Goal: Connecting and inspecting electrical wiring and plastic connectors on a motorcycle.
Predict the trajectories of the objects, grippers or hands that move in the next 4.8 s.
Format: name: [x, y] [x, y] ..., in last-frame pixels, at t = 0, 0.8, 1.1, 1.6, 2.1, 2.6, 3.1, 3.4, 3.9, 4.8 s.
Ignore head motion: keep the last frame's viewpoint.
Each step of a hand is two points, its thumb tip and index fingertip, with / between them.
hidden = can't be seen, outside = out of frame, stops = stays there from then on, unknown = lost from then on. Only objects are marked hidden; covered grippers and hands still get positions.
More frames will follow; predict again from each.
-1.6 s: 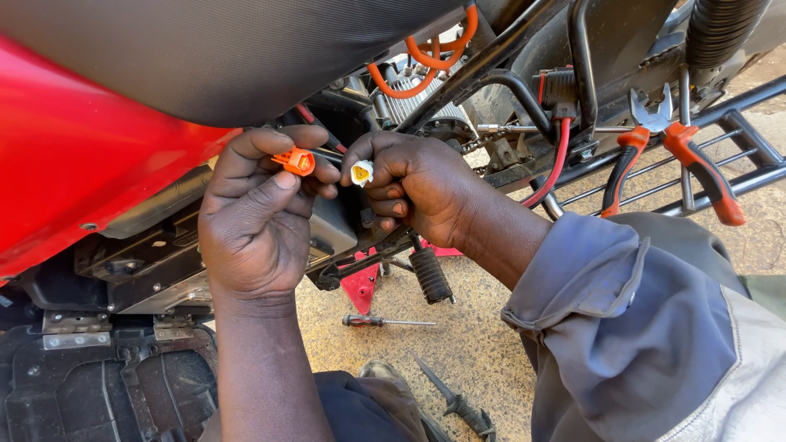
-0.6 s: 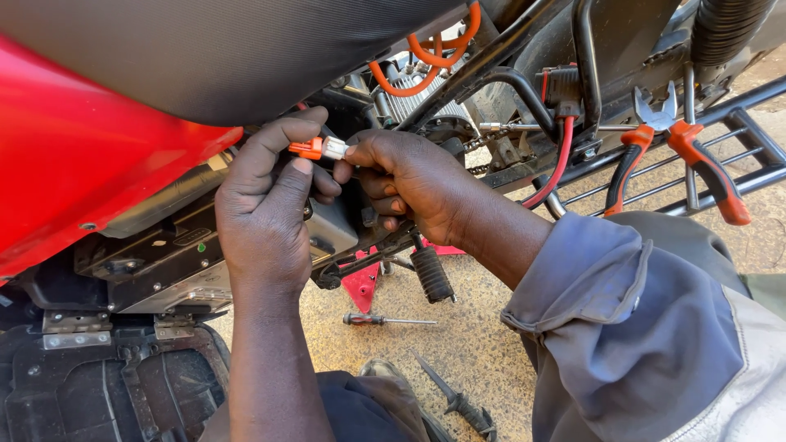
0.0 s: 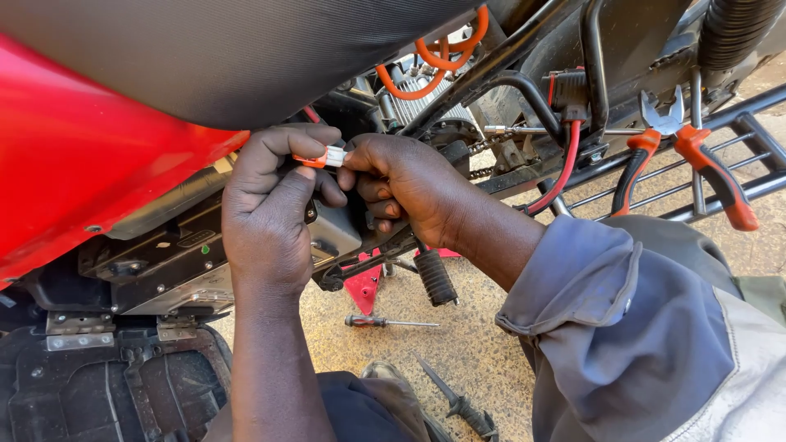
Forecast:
orange plastic wire connector: [313, 158] [311, 159] [312, 159] [311, 154] [313, 135] [308, 140] [317, 141] [320, 138] [312, 128] hidden
white plastic wire connector: [335, 156] [333, 158] [333, 160] [332, 156] [334, 137] [328, 146] [340, 149] [346, 144] [339, 132] hidden
left hand: [312, 171]/[319, 155] [314, 154]/[319, 150] [319, 173]/[321, 148] [322, 166]/[321, 136] [314, 148]/[296, 100] [301, 156]/[302, 107] [335, 162]/[294, 94] [302, 152]/[307, 119] [310, 149]/[308, 119] [315, 153]/[312, 117]
right hand: [353, 164]/[351, 181] [350, 164]/[350, 180] [346, 162]/[346, 184] [347, 163]/[348, 181] [348, 142]/[343, 162] [322, 144]/[328, 167] [322, 114]/[344, 157] [326, 104]/[322, 134] [300, 133]/[330, 161] [296, 123]/[319, 175]

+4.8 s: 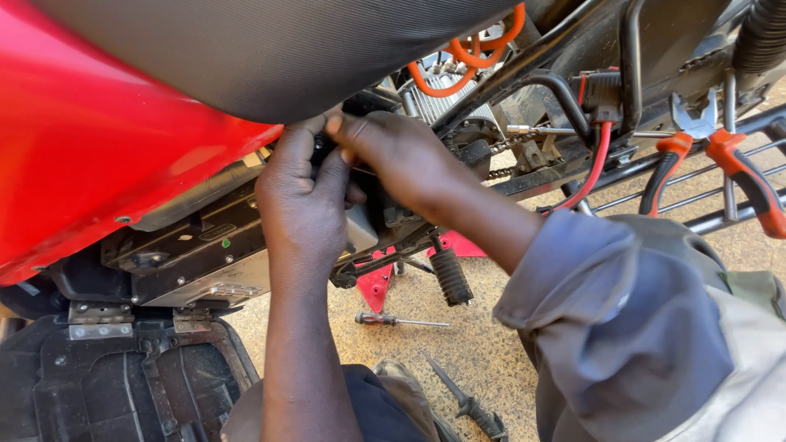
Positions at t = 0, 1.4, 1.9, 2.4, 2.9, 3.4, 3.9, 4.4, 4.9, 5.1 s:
orange plastic wire connector: hidden hidden [352, 134] [348, 146] [348, 150] [350, 141] [340, 147] [346, 145] stops
white plastic wire connector: hidden hidden [374, 142] [366, 157] [362, 161] [380, 164] [370, 161] [381, 147] [376, 150] [380, 143]
left hand: [344, 149]/[342, 112] [350, 151]/[348, 115] [339, 154]/[343, 116] [336, 149]/[350, 134] [334, 153]/[345, 126] [333, 136]/[348, 120] [359, 164]/[342, 127] [365, 169]/[358, 129] [358, 164]/[356, 134] [363, 161]/[358, 125]
right hand: [328, 118]/[346, 171] [341, 121]/[354, 169] [383, 157]/[365, 166] [369, 169]/[387, 174] [368, 155]/[359, 162] [392, 169]/[379, 173] [387, 170]/[358, 160] [399, 161]/[390, 161] [360, 167]/[357, 155] [359, 160]/[367, 154]

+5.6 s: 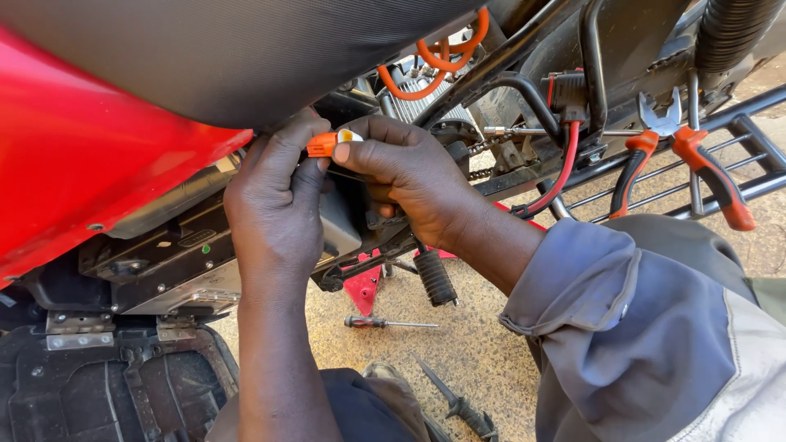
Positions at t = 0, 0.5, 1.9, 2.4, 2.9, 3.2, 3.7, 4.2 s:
orange plastic wire connector: [322, 145] [303, 159] [302, 169] [300, 169] [303, 169] [304, 169] [315, 164] [297, 164]
white plastic wire connector: [348, 138] [351, 150] [345, 153] [346, 154] [353, 159] [357, 172] [356, 175] [360, 156]
left hand: [319, 158]/[324, 123] [318, 171]/[308, 143] [336, 174]/[316, 156] [335, 177]/[315, 154] [338, 177]/[317, 153] [342, 183]/[320, 154] [351, 192]/[328, 148] [305, 181]/[304, 150]
right hand: [338, 150]/[336, 147] [368, 138]/[337, 152] [368, 146]/[355, 171] [372, 181]/[332, 164] [365, 196]/[342, 165] [365, 200]/[344, 179] [358, 204]/[350, 188] [359, 178]/[346, 168]

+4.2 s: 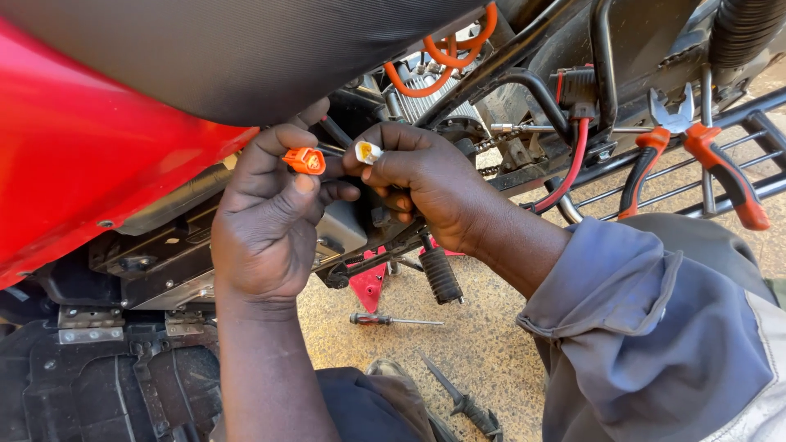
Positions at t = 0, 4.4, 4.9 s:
orange plastic wire connector: [305, 161] [331, 156] [331, 156]
white plastic wire connector: [367, 152] [354, 223] [346, 227]
right hand: [366, 175]/[353, 165] [361, 221]/[343, 215] [355, 225]/[334, 220]

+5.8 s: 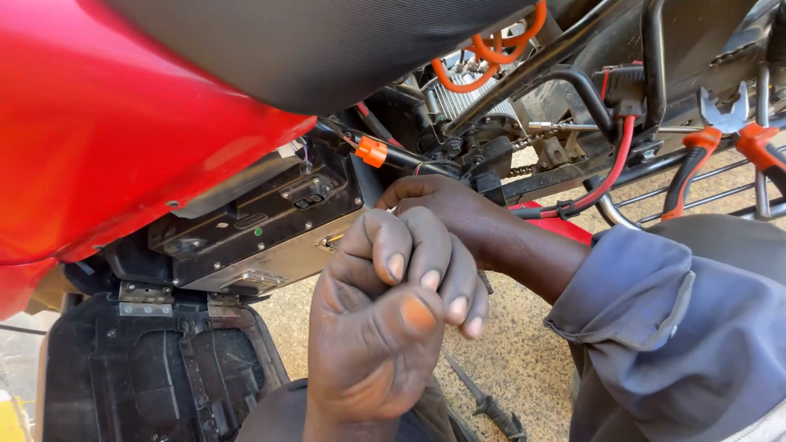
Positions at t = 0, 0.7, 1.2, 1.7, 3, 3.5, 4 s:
white plastic wire connector: [397, 212] [391, 200] [410, 161] [410, 160] [415, 164] [405, 176] [403, 179]
left hand: [424, 293]/[397, 282] [383, 224]/[415, 269] [494, 272]/[430, 308] [472, 301]/[445, 301] unknown
right hand: [394, 217]/[374, 222] [404, 207]/[379, 205] [421, 163]/[395, 156] [423, 162]/[396, 156] [415, 168]/[399, 161] [412, 175]/[392, 169] [408, 180]/[387, 174]

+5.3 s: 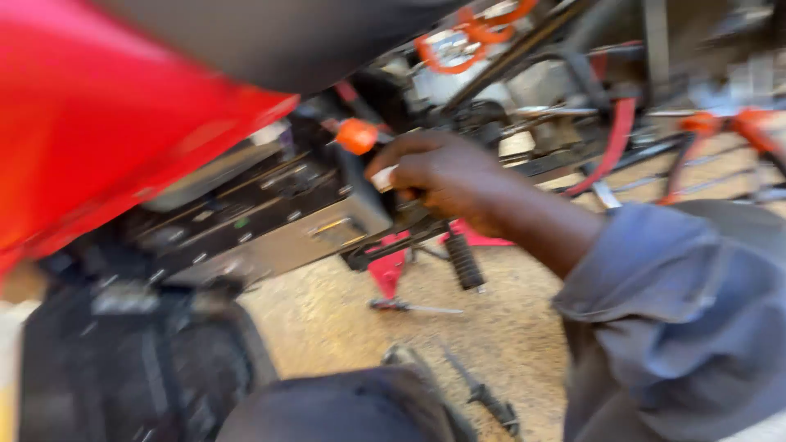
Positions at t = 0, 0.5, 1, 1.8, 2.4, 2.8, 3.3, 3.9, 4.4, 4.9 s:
orange plastic wire connector: [356, 135] [356, 135] [356, 135] [356, 135] [360, 119] stops
white plastic wire connector: [384, 179] [406, 132] [390, 140] [390, 129] [382, 124] [384, 129] stops
right hand: [393, 173]/[376, 164] [413, 132]/[399, 122] [406, 138]/[388, 125] [395, 133]/[377, 122] [394, 128]/[377, 125] [389, 128]/[370, 122] [401, 125]/[379, 122] [397, 130]/[379, 118] [395, 131]/[381, 117] [388, 135]/[383, 122]

